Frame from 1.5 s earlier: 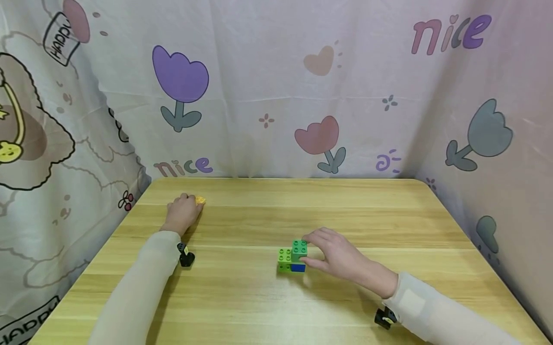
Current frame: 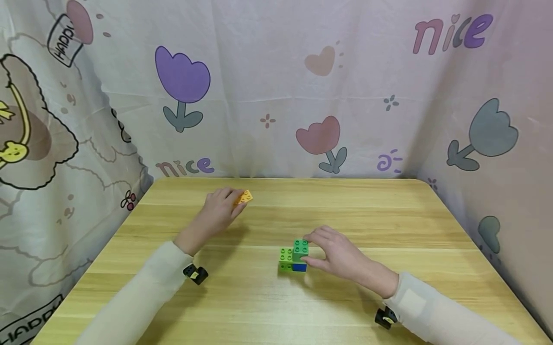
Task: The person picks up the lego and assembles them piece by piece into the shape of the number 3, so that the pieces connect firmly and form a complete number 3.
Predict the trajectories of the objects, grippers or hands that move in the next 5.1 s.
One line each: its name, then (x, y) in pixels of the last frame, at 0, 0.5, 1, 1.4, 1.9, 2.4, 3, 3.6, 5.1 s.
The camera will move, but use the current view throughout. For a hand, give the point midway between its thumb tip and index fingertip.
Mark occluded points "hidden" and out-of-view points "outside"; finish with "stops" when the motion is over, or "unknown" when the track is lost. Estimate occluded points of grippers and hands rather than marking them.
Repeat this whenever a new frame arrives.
yellow flat lego plate: (244, 198) (259, 208) (274, 219) (288, 233) (295, 242) stops
left hand: (238, 199) (255, 209) (271, 221) (286, 238) (294, 247) (296, 249) (295, 250) (294, 250) (280, 250)

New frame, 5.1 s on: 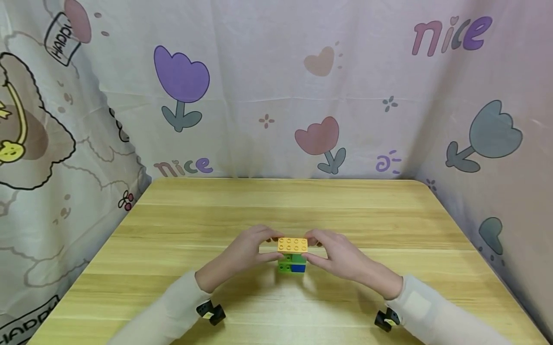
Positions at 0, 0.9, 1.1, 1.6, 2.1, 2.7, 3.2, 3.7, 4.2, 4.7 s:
yellow flat lego plate: (293, 245) (293, 245) (293, 245) (292, 244) (292, 237) (295, 228) (298, 217) (300, 212) (298, 216) (296, 221)
green and blue lego stack: (293, 262) (293, 262) (293, 262) (293, 262) (294, 259) (296, 252) (298, 242) (300, 237) (301, 240) (300, 245)
left hand: (279, 250) (277, 262) (278, 262) (278, 262) (279, 258) (283, 247) (288, 238) (290, 234) (287, 241) (288, 242)
right hand: (298, 250) (298, 261) (298, 261) (297, 259) (296, 253) (299, 246) (302, 235) (305, 226) (304, 224) (302, 229)

